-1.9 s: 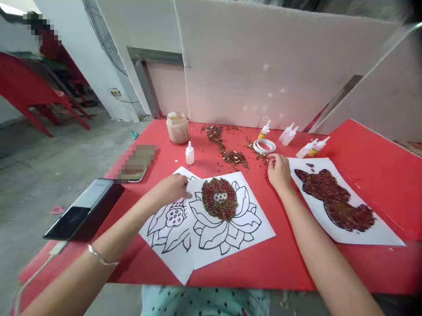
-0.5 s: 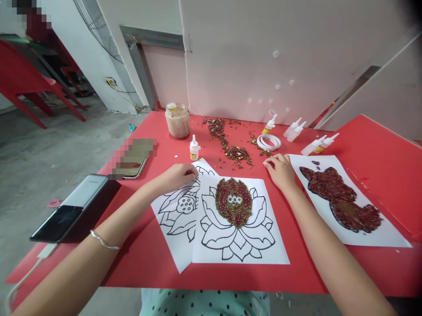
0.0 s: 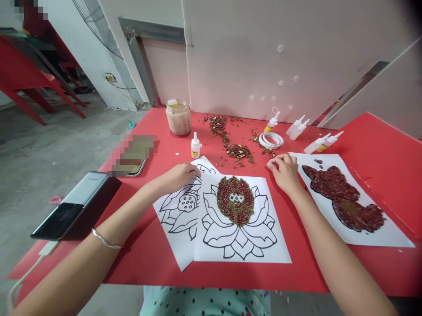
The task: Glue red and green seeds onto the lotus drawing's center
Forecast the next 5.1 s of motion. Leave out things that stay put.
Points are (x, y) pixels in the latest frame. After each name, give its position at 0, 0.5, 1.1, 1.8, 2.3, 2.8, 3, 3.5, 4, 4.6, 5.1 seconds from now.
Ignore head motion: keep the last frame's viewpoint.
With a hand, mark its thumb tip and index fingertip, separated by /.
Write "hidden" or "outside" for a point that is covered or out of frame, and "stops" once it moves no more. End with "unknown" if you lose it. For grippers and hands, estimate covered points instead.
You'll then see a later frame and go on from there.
right hand: (268, 164)/(267, 166) (243, 189)/(244, 193) (243, 191)/(244, 198) (245, 194)/(241, 191) (267, 169)/(264, 168) (259, 163)/(256, 161) (257, 162)/(255, 162) (255, 161)/(254, 160) (251, 162)/(252, 162) (263, 158)/(261, 159) (249, 160)/(253, 164)

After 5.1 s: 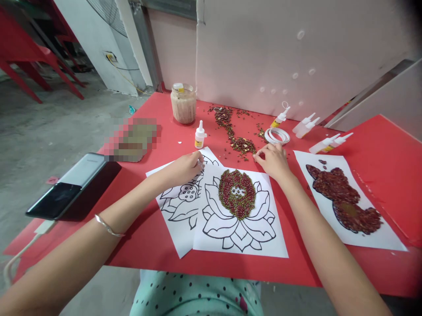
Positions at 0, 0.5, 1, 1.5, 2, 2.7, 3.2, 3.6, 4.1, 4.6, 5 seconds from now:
left hand: (201, 165)/(201, 166) (209, 167)/(208, 170) (226, 174)/(225, 180) (229, 171)/(226, 181) (227, 168)/(214, 181) (236, 175)/(222, 183) (237, 181)/(233, 186) (241, 200)/(243, 193) (241, 200)/(245, 191) (241, 196)/(243, 189) (233, 193)/(235, 187)
right hand: (253, 154)/(256, 159) (259, 149)/(264, 155) (235, 159)/(236, 161) (225, 167)/(222, 167) (252, 156)/(248, 158) (261, 164)/(257, 166) (262, 165)/(258, 169) (260, 166)/(257, 171) (259, 167)/(256, 171) (251, 180)/(249, 181) (243, 189)/(240, 190)

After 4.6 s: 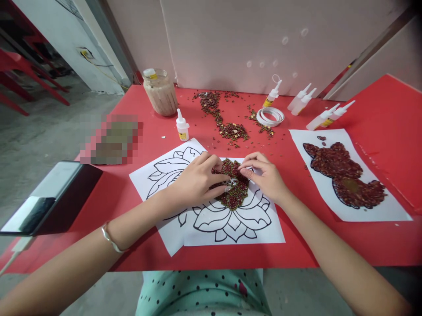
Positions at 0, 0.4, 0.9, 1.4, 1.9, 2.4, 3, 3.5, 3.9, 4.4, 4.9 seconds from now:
left hand: (230, 188)/(233, 180) (221, 186)/(223, 179) (221, 185)/(221, 180) (221, 185)/(221, 180) (218, 178)/(219, 175) (213, 141)/(215, 141) (216, 138)/(215, 142) (233, 171)/(234, 177) (235, 179)/(234, 184) (221, 183)/(235, 186) (221, 183)/(235, 185)
right hand: (240, 169)/(238, 170) (234, 179)/(231, 180) (234, 179)/(231, 180) (234, 179)/(230, 180) (243, 169)/(240, 168) (264, 150)/(261, 153) (263, 151)/(259, 152) stops

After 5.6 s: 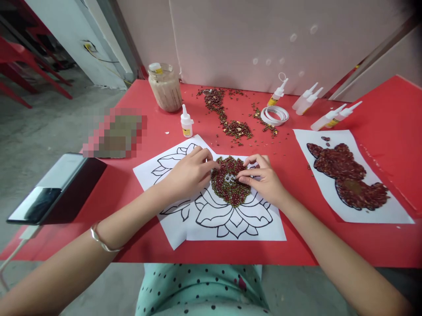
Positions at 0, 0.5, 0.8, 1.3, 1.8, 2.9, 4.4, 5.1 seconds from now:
left hand: (208, 170)/(219, 169) (209, 172)/(219, 171) (209, 172)/(219, 171) (209, 172)/(219, 171) (209, 173)/(220, 173) (224, 134)/(227, 132) (227, 125)/(226, 128) (241, 155)/(238, 159)
right hand: (239, 176)/(235, 179) (239, 176)/(235, 179) (239, 176)/(235, 178) (239, 176)/(235, 179) (239, 176)/(235, 179) (267, 150)/(264, 151) stops

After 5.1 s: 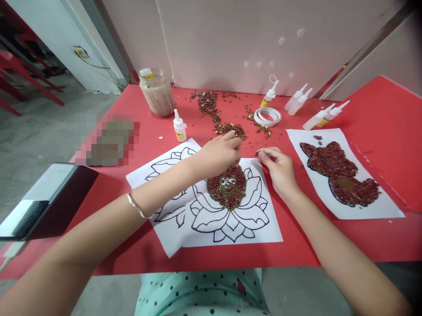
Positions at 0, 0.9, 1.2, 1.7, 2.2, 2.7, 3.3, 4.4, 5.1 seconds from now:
left hand: (235, 158)/(233, 162) (221, 174)/(230, 179) (221, 181)/(234, 183) (219, 180)/(234, 183) (201, 174)/(217, 171) (202, 176)/(217, 172) (202, 176)/(217, 174) (203, 167)/(212, 162) (208, 137)/(208, 142)
right hand: (259, 153)/(256, 153) (258, 153)/(255, 153) (258, 153)/(255, 154) (258, 153)/(255, 153) (236, 177)/(233, 178) (235, 178)/(232, 178) (235, 177)/(231, 178) (256, 156)/(253, 154) (254, 156)/(252, 154)

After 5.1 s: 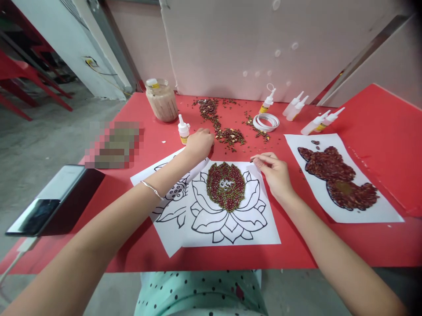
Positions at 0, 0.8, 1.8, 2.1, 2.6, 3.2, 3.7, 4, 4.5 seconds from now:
left hand: (209, 141)/(209, 146) (236, 174)/(232, 177) (217, 176)/(230, 180) (221, 178)/(234, 183) (221, 179)/(234, 182) (212, 171)/(226, 171) (199, 171)/(215, 170) stops
right hand: (253, 160)/(251, 158) (253, 159)/(250, 158) (253, 160)/(250, 158) (253, 160)/(250, 158) (252, 160)/(250, 158) (241, 172)/(238, 171) (235, 177)/(232, 178) stops

